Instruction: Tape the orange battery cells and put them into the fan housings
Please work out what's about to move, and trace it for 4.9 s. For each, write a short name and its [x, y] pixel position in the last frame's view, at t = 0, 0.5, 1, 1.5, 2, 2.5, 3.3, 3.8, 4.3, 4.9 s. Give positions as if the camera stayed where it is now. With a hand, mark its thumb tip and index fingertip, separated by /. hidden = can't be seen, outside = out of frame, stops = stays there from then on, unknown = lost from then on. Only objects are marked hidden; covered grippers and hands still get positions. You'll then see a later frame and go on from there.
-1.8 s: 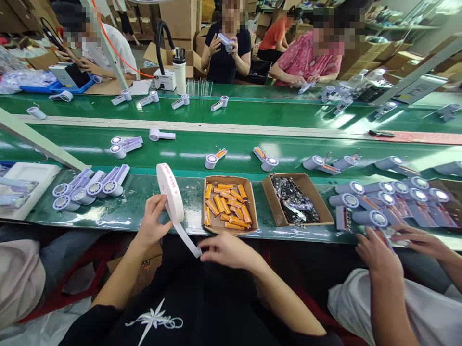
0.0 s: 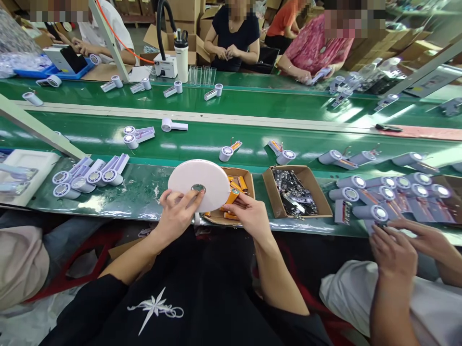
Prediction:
white tape roll: [199, 186] [170, 193] [164, 195] stops
lavender fan housing: [173, 125] [173, 125] [173, 125] [173, 125] [186, 126] [193, 135] [211, 153] [214, 152] [219, 150] [225, 149]
orange battery cell: [232, 197] [320, 189] [211, 213] [219, 234] [240, 228] [228, 218] [233, 145] [218, 148] hidden hidden
left hand: [189, 205]/[203, 192] [185, 216]/[180, 197] [207, 215]/[211, 213] [216, 217]/[224, 216] [187, 127]/[182, 123] [192, 138]/[191, 131] [212, 152]/[210, 150] [217, 150]/[215, 146] [220, 150]/[219, 146] [224, 145]/[224, 144]
right hand: [223, 206]/[225, 195] [297, 193]/[308, 186] [205, 227]/[203, 213] [211, 246]/[211, 229] [228, 241]/[229, 222] [217, 233]/[216, 212] [225, 154]/[228, 143] [215, 157]/[216, 152] [220, 155]/[219, 154] [225, 157]/[222, 153]

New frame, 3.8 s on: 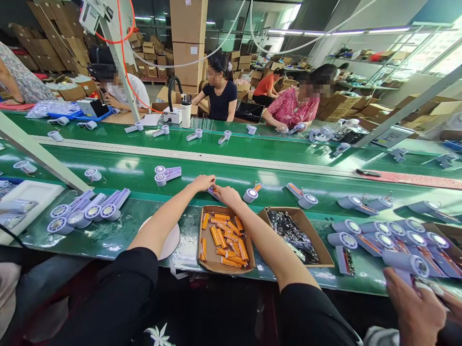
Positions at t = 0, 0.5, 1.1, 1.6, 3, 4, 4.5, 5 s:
white tape roll: [162, 238] [162, 238] [162, 238] [162, 234] [180, 232] [189, 234] [154, 235] [152, 235]
lavender fan housing: [213, 190] [217, 189] [223, 189] [259, 181] stops
orange battery cell: [216, 189] hidden hidden [258, 175] stops
orange battery cell: hidden hidden hidden hidden [219, 233] [229, 240] [257, 248] [208, 263]
left hand: [215, 186]/[214, 182] [219, 187]/[217, 183] [222, 183]/[222, 182] [158, 262]/[165, 236] [174, 252]/[178, 232] [196, 256]/[193, 235] [161, 256]/[160, 236] [205, 263]/[205, 259]
right hand: [214, 194]/[215, 188] [218, 192]/[217, 190] [223, 195]/[220, 190] [249, 262]/[245, 279] [223, 236]/[226, 238] [223, 242]/[227, 230] [253, 249]/[257, 237] [208, 267]/[203, 256]

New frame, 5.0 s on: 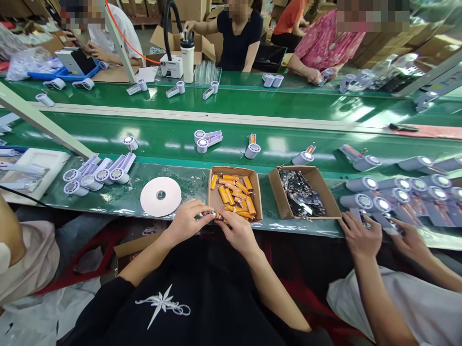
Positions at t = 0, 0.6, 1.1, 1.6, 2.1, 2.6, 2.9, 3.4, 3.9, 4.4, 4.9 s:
white tape roll: [161, 196] [161, 196] [161, 196] [161, 196] [161, 196] [161, 196] [161, 196] [161, 196] [161, 196] [170, 191] [180, 187]
lavender fan housing: [209, 142] [209, 142] [223, 147] [223, 153] [229, 155] [229, 152] [230, 152] [231, 151] [238, 149] [252, 147] [252, 147]
lavender fan housing: [206, 135] [206, 135] [206, 135] [206, 135] [206, 135] [206, 135] [238, 120] [230, 126] [206, 163] stops
orange battery cell: [217, 216] [231, 214] [259, 178] [248, 139] [237, 145] [232, 149] hidden hidden hidden [263, 149] [263, 149]
left hand: [215, 216]/[215, 213] [231, 206]/[230, 209] [216, 152]/[219, 151] [220, 150]/[220, 152] [225, 158]/[223, 158] [228, 146]/[227, 148] [229, 143]/[229, 144] [222, 139]/[220, 131] [192, 179]/[192, 165] [172, 217]/[170, 198] [183, 209]/[178, 192]
right hand: [218, 220]/[213, 212] [215, 228]/[213, 219] [238, 219]/[235, 204] [239, 155]/[240, 145] [234, 157]/[231, 148] [230, 160]/[229, 154] [230, 160]/[228, 157] [235, 160]/[231, 158] [243, 159]/[240, 154] [214, 215]/[210, 209] unknown

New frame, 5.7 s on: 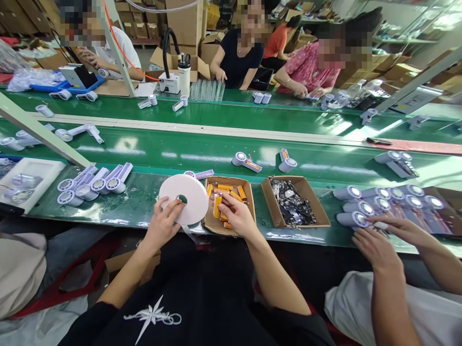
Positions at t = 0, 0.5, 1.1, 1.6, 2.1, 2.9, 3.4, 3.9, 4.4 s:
white tape roll: [183, 199] [184, 197] [153, 211] stops
lavender fan housing: [198, 175] [198, 175] [198, 175] [198, 175] [198, 175] [206, 166] [209, 162] [210, 160] [225, 165]
orange battery cell: [217, 205] [223, 199] [229, 215] [206, 226] [208, 236] [232, 211] [219, 162] [223, 168] [227, 175]
left hand: [175, 217]/[185, 205] [192, 217]/[191, 201] [173, 223]/[168, 207] [199, 226]/[201, 226] [211, 198]/[211, 199] unknown
right hand: [217, 205]/[213, 191] [218, 201]/[223, 191] [225, 217]/[228, 205] [203, 231]/[200, 218] [206, 238]/[200, 227] [232, 210]/[230, 199] [217, 164]/[216, 159] [211, 171]/[211, 167] [234, 179]/[230, 174]

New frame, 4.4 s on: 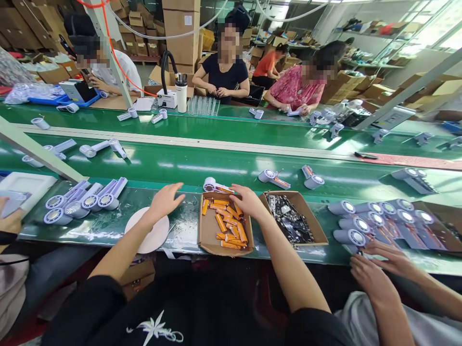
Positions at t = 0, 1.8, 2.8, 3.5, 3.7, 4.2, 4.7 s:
white tape roll: [147, 230] [164, 214] [178, 223] [167, 228] stops
lavender fan housing: [112, 196] [112, 196] [112, 196] [112, 198] [123, 196] [190, 176] [195, 177]
orange battery cell: hidden hidden [221, 221] [263, 223] [275, 238] [232, 206] [200, 176]
left hand: [183, 195]/[183, 186] [169, 236]/[164, 217] [192, 247]/[182, 228] [122, 202]/[118, 196] [129, 199]/[128, 198] [190, 177]/[190, 177] [196, 170]/[197, 172]
right hand: [231, 194]/[226, 188] [210, 218]/[213, 218] [210, 219]/[212, 212] [257, 223]/[274, 217] [266, 238]/[284, 234] [229, 211]/[241, 200] [200, 180]/[197, 173]

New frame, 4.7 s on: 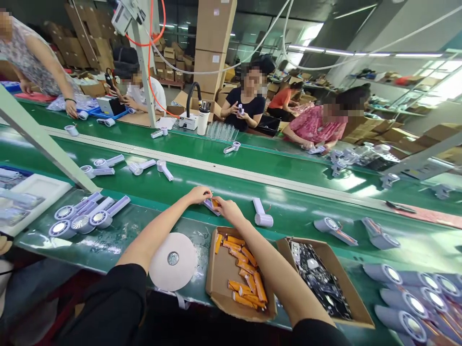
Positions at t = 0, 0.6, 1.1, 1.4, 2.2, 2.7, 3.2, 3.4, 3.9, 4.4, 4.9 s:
white tape roll: [173, 260] [173, 260] [173, 260] [172, 260] [178, 233] [169, 237] [165, 237] [178, 243] [183, 243] [194, 257] [191, 247]
lavender fan housing: [209, 204] [212, 204] [220, 201] [220, 203] [227, 212] [234, 222] stops
orange battery cell: [215, 204] [217, 206] [224, 202] [229, 204] hidden hidden [252, 237] stops
orange battery cell: hidden hidden hidden hidden hidden hidden hidden hidden [227, 235] [239, 268] [230, 264]
left hand: [211, 195]/[211, 197] [214, 195]/[214, 197] [221, 196]/[217, 191] [177, 264]/[185, 247] [181, 259]/[176, 238] [170, 255]/[168, 239] [175, 264]/[165, 239] [180, 270]/[176, 244] [178, 273]/[181, 248] [183, 281]/[197, 263] [174, 269]/[194, 258]
right hand: [213, 208]/[211, 199] [217, 205]/[213, 201] [229, 200]/[227, 198] [249, 257]/[249, 263] unknown

